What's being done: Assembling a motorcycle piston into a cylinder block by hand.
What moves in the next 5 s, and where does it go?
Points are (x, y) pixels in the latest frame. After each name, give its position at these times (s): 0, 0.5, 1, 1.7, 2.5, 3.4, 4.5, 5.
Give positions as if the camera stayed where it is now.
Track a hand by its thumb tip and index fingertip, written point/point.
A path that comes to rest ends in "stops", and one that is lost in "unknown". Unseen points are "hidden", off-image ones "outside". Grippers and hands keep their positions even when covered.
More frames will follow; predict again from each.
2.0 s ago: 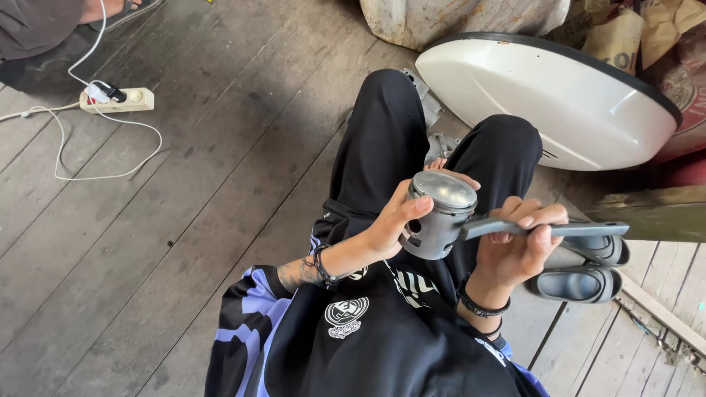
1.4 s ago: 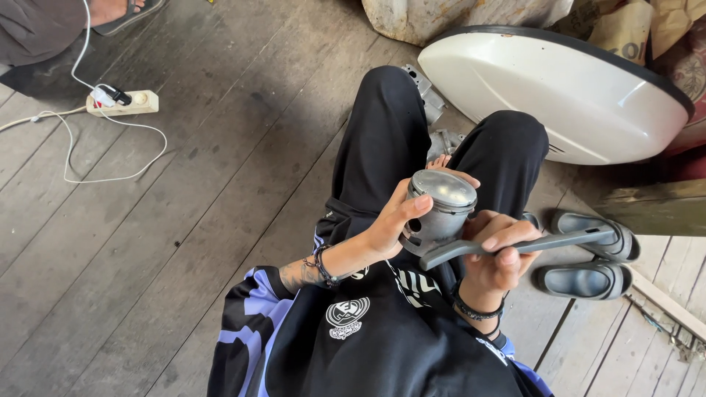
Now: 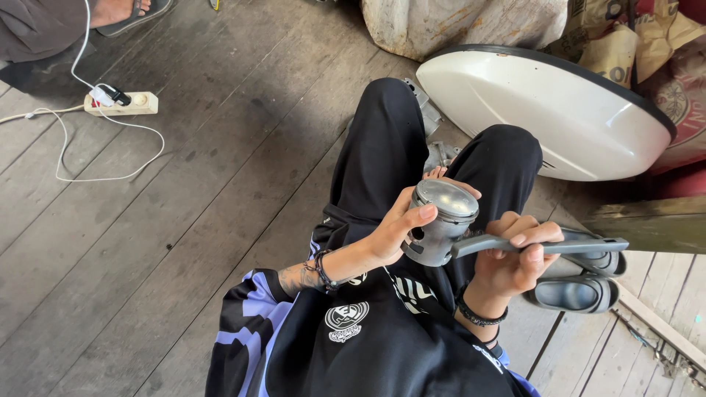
right hand: (535, 246)/(519, 247) (535, 247)/(517, 248) (525, 257)/(509, 256) (534, 250)/(517, 251) (527, 254)/(510, 253) (523, 258)/(505, 255) (542, 249)/(524, 250) (538, 256)/(519, 252)

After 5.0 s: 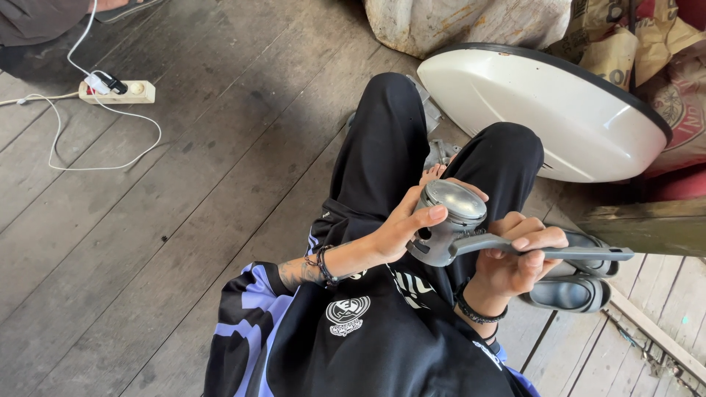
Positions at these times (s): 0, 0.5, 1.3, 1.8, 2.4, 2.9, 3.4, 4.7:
left hand: (441, 208)/(474, 198) (441, 201)/(474, 191) (444, 213)/(475, 194) (445, 213)/(478, 195) (442, 209)/(475, 190) (450, 212)/(479, 191) (448, 212)/(475, 202) (448, 208)/(470, 183)

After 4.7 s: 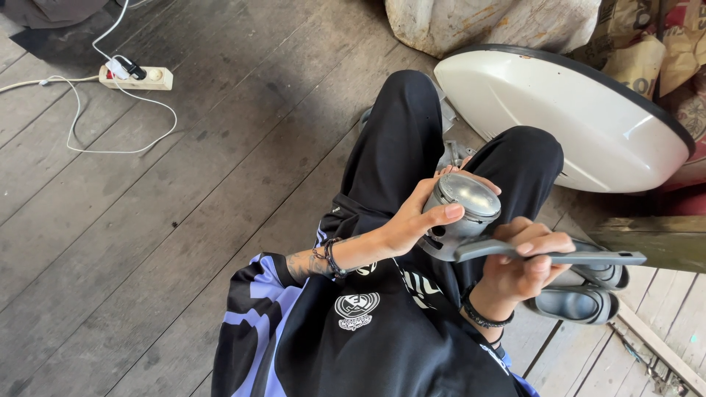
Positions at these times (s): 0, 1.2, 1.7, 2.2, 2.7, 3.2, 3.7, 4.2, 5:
silver metal piston: (459, 216) (462, 218) (461, 219) (462, 216) (460, 219) (457, 218) (451, 211) (451, 209) (464, 237)
gray long-handled brush: (549, 256) (542, 257) (554, 255) (547, 256) (558, 257) (552, 264) (569, 251) (538, 213) (543, 199)
left hand: (467, 208)/(489, 184) (463, 211)/(492, 201) (467, 212)/(496, 189) (463, 212)/(474, 184) (461, 214)/(481, 203) (461, 212)/(491, 204) (454, 197)/(485, 196) (455, 196)/(482, 196) (491, 230)/(497, 215)
right hand: (549, 261)/(527, 252) (536, 257)/(520, 255) (558, 260)/(537, 254) (548, 263)/(527, 254) (555, 255)/(538, 253) (548, 273)/(533, 271) (578, 284)/(581, 248) (560, 214)/(532, 204) (535, 213)/(499, 181)

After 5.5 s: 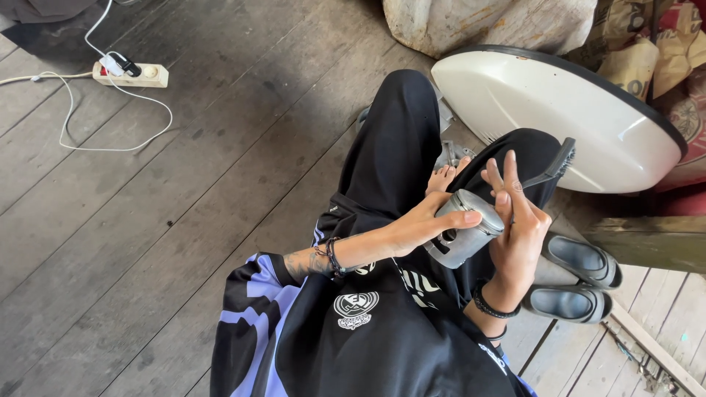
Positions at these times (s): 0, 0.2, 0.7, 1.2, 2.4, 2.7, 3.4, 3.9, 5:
silver metal piston: (463, 227) (463, 223) (460, 222) (460, 228) (451, 197) (448, 193) (450, 201) (462, 194) (466, 191)
gray long-handled brush: (527, 185) (507, 178) (500, 178) (509, 177) (493, 224) (477, 229) (489, 226) (495, 232) (491, 241)
left hand: (487, 218)/(488, 203) (483, 215)/(487, 196) (472, 210)/(486, 185) (473, 226)/(495, 200) (463, 189)/(482, 169) (455, 182)/(475, 166) (458, 190)/(478, 177) (476, 186)/(496, 170) (481, 194)/(497, 161)
right hand: (503, 191)/(507, 153) (491, 183)/(512, 159) (562, 199)/(566, 184) (533, 200)/(533, 165) (480, 225)/(487, 224) (463, 233)/(477, 233) (479, 230)/(482, 225) (483, 231)/(489, 232) (476, 235)/(483, 234)

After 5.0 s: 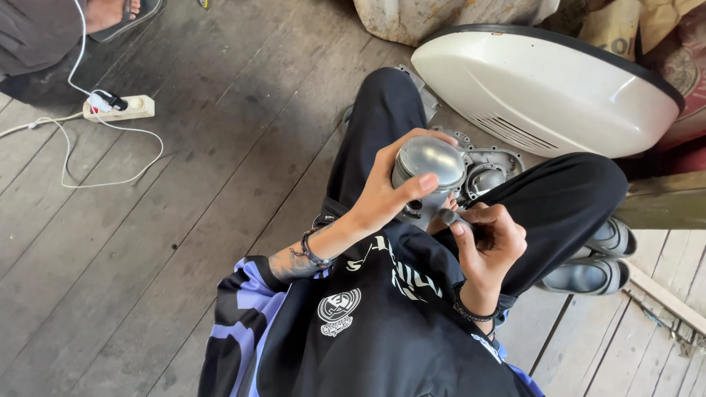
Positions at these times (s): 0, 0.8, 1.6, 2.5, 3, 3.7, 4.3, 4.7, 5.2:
silver metal piston: (426, 180) (404, 206) (395, 209) stops
gray long-handled brush: (467, 225) (454, 221) (438, 230) (441, 225) (445, 222) (445, 225) (439, 233) (436, 234) (432, 235)
left hand: (438, 181)/(455, 145) (398, 218)/(427, 171) (395, 214)/(420, 168) (392, 220)/(419, 176) (390, 222)/(419, 177) (390, 225)/(422, 179) (393, 221)/(422, 178) (394, 224)/(425, 180) (389, 220)/(418, 176)
right hand: (450, 221)/(460, 219) (439, 246)/(455, 210) (423, 263)/(444, 219) (422, 259)/(441, 220) (424, 253)/(443, 215) (425, 257)/(444, 217) (420, 261)/(439, 223) (420, 268)/(438, 227) (416, 266)/(433, 227)

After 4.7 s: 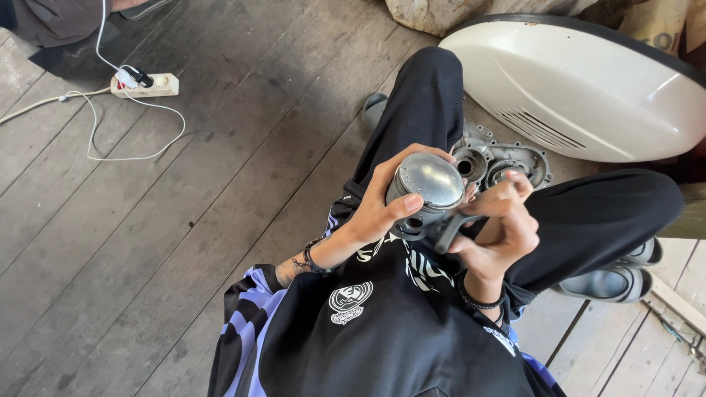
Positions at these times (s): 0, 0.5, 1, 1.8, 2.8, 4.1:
silver metal piston: (424, 194) (420, 192) (425, 195) (413, 182) (413, 181) (425, 192)
gray long-handled brush: (460, 218) (456, 219) (475, 206) (453, 208) (451, 209) (472, 206)
left hand: (421, 203)/(453, 161) (415, 198)/(446, 157) (425, 205)/(456, 164) (413, 184)/(435, 145) (414, 187)/(434, 142) (432, 206)/(448, 155)
right hand: (441, 251)/(461, 213) (438, 248)/(456, 212) (454, 234)/(475, 201) (429, 233)/(453, 203) (426, 235)/(451, 206) (453, 229)/(475, 200)

